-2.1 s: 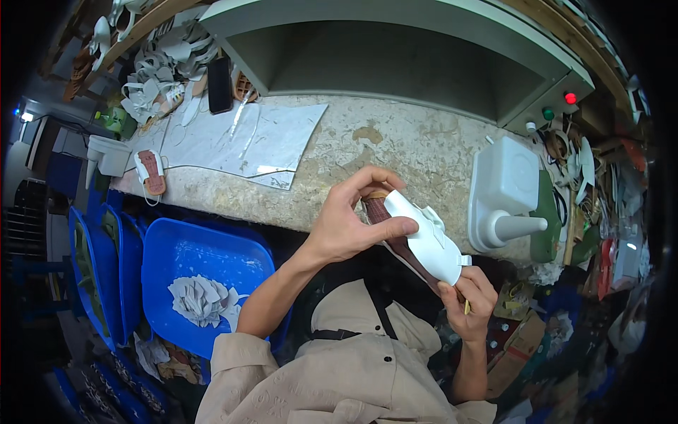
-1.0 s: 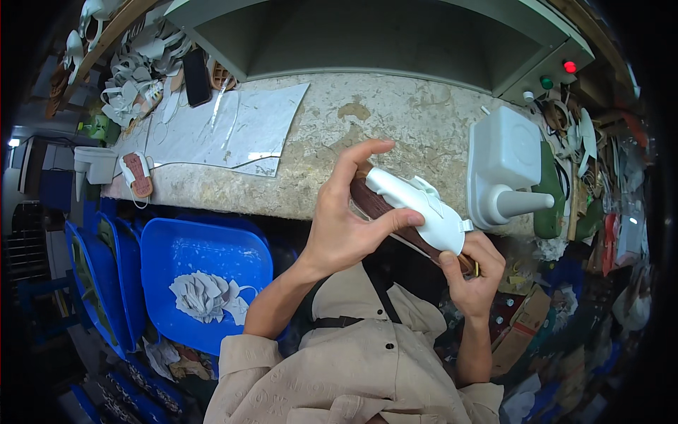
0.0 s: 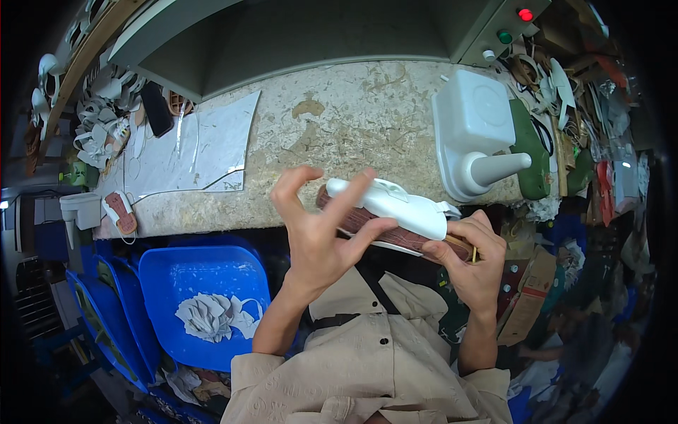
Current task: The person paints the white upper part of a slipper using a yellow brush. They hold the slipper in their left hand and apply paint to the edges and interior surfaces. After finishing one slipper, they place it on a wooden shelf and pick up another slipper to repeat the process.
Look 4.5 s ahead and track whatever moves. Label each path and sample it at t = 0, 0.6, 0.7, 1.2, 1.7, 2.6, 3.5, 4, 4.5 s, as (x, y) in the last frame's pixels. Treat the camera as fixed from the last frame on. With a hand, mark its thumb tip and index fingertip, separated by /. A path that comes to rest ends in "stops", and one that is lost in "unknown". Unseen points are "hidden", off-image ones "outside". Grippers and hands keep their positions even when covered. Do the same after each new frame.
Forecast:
white slipper with reddish-brown sole: (390, 217) (408, 242) (416, 241) (420, 247) (411, 251) (423, 231) (412, 235) (412, 234) (371, 265)
yellow brush: (474, 254) (471, 263) (472, 264) (492, 233) (478, 236) (494, 222) (485, 235) (481, 235) (447, 243)
left hand: (387, 221)/(369, 177) (391, 246)/(397, 227) (395, 253)/(403, 234) (408, 264)/(407, 222) (424, 262)/(408, 261) (413, 271)/(401, 189) (385, 280)/(358, 203) (364, 286)/(347, 215) (329, 249)/(382, 211)
right hand: (426, 243)/(442, 228) (432, 249)/(440, 231) (435, 248)/(440, 231) (453, 226)/(455, 206) (435, 235)/(437, 205) (451, 225)/(462, 174) (463, 216)/(481, 175) (464, 215)/(479, 175) (408, 262)/(407, 222)

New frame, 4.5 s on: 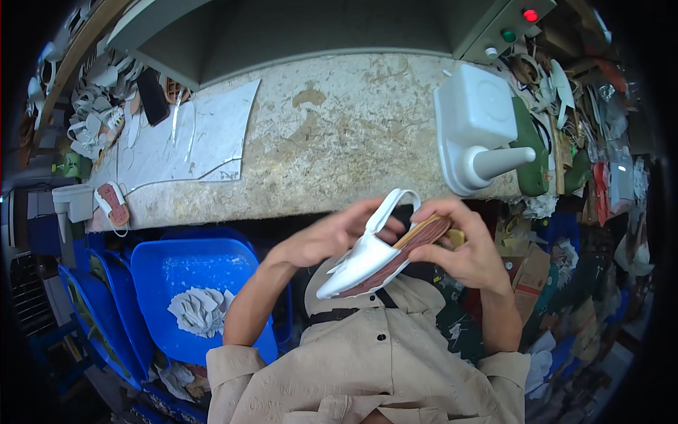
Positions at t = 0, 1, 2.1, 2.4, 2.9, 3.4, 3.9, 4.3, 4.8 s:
white slipper with reddish-brown sole: (379, 258) (371, 223) (380, 235) (376, 228) (374, 216) (383, 212) (409, 215) (412, 202) (418, 199)
yellow brush: (456, 236) (521, 186) (564, 103) (567, 173) (506, 182) (501, 169) (478, 181) (496, 178) (503, 193)
white cone-shaped pot lid: (494, 163) (506, 166) (536, 90) (524, 84) stops
left hand: (340, 241)/(388, 204) (325, 206)/(377, 194) (345, 219)/(392, 199) (346, 209)/(390, 195) (343, 200)/(384, 188) (361, 203)/(391, 187) (418, 233)/(415, 190) (426, 237)/(429, 187) (429, 236)/(433, 183)
right hand: (417, 255)/(417, 215) (493, 174)/(509, 146) (556, 84)/(550, 81) (591, 160)/(579, 134) (509, 188)/(509, 175) (505, 174)/(501, 168) (486, 188)/(489, 170) (505, 181)/(508, 163) (509, 202)/(517, 186)

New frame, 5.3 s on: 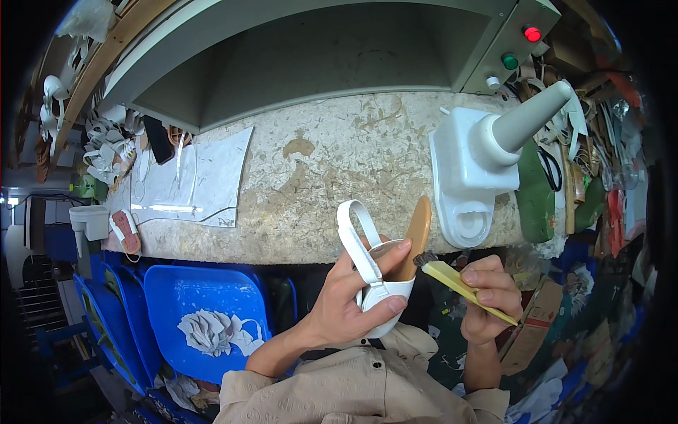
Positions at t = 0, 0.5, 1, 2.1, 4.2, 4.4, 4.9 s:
white slipper with reddish-brown sole: (390, 276) (389, 277) (384, 269) (386, 259) (377, 245) (372, 241) (371, 240)
yellow brush: (466, 289) (476, 281) (451, 280) (426, 336) (439, 326) (436, 312) (447, 272)
left hand: (402, 303)/(406, 245) (396, 301)/(404, 245) (384, 275)/(394, 237) (366, 237)/(396, 239) (360, 210)/(377, 220) stops
right hand: (468, 295)/(478, 293) (479, 284)/(492, 269) (448, 288)/(465, 272) (424, 337)/(433, 334) (432, 332)/(443, 321) (434, 314)/(443, 300) (448, 279)/(455, 260)

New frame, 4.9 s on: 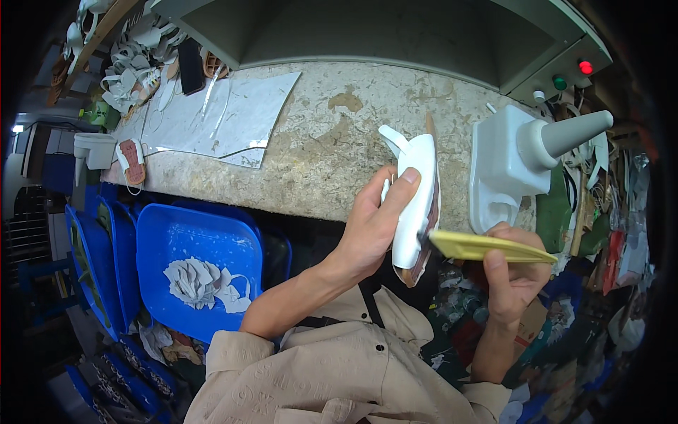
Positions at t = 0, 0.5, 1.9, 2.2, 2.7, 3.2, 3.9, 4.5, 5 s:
white slipper with reddish-brown sole: (416, 204) (424, 201) (437, 200) (440, 238) (432, 242) (428, 239) (427, 235) (431, 241) (432, 232)
yellow brush: (487, 248) (480, 275) (507, 258) (512, 287) (530, 266) (516, 300) (520, 295) (536, 237) (520, 266)
left hand: (412, 169)/(420, 184) (415, 159)/(424, 179) (403, 242)/(385, 184) (420, 268)/(463, 215) (426, 272)/(454, 213) (424, 277)/(447, 206) (423, 272)/(442, 200) (423, 276)/(452, 212) (428, 267)/(444, 198)
right hand: (486, 256)/(497, 238) (475, 284)/(495, 269) (489, 247)/(493, 248) (508, 270)/(503, 255) (531, 275)/(540, 256) (510, 310)/(525, 299) (516, 298)/(526, 295) (544, 240)/(543, 217) (528, 276)/(533, 254)

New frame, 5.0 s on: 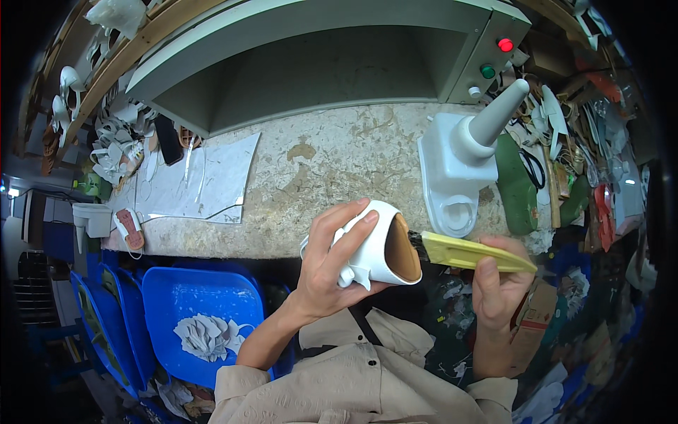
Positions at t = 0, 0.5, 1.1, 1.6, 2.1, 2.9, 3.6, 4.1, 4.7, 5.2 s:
white slipper with reddish-brown sole: (381, 246) (388, 247) (390, 253) (391, 262) (384, 258) (383, 265) (378, 266) (374, 256) (385, 272) (373, 270)
yellow brush: (471, 254) (468, 278) (469, 285) (463, 289) (444, 319) (451, 266) (457, 241) (428, 283) (429, 297) (456, 303)
left hand: (391, 277)/(377, 216) (401, 283)/(387, 214) (407, 291)/(392, 218) (410, 306)/(396, 226) (403, 300)/(385, 225) (380, 294)/(383, 234) (385, 299)/(392, 233) (392, 282)/(379, 225) (388, 281)/(392, 247) (351, 239)/(369, 238)
right hand: (482, 261)/(483, 240) (469, 292)/(480, 272) (472, 291)/(477, 287) (456, 294)/(469, 290) (431, 326)/(447, 314) (461, 265)/(456, 247) (464, 239)/(458, 223) (432, 292)/(425, 289) (431, 303)/(423, 305) (456, 305)/(457, 297)

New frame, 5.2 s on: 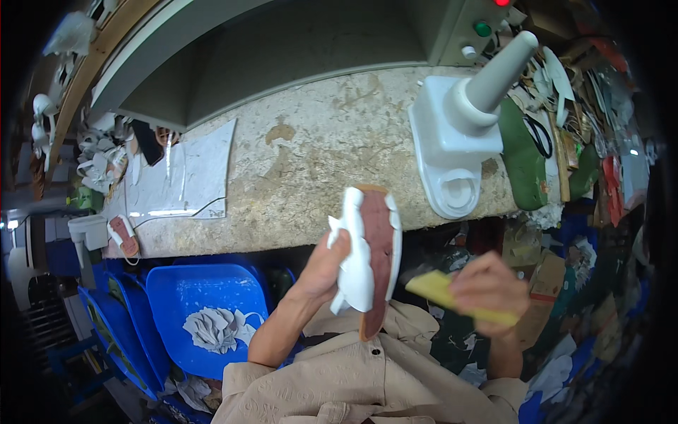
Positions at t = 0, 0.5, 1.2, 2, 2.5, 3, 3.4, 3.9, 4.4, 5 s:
white slipper with reddish-brown sole: (367, 257) (337, 247) (364, 247) (372, 253) (375, 253) (372, 248) (371, 237) (371, 232) (373, 228) (370, 220)
yellow brush: (458, 296) (485, 199) (453, 212) (442, 270) (428, 280) (441, 271) (431, 271) (427, 289) (423, 311) (438, 318)
left hand: (339, 226)/(361, 220) (296, 227)/(326, 214) (369, 271)/(357, 207) (367, 261)/(364, 214) (362, 249)/(369, 213) (352, 232)/(367, 220) (355, 220)/(367, 212) (352, 206)/(370, 209) (353, 199)/(371, 201) (355, 186)/(369, 186)
right hand: (458, 296)/(459, 291) (488, 206)/(486, 192) (461, 220)/(465, 191) (433, 277)/(451, 263) (414, 296)/(430, 288) (428, 280)/(446, 266) (423, 275)/(439, 261) (419, 291)/(435, 282) (418, 312)/(427, 308) (426, 319)/(436, 311)

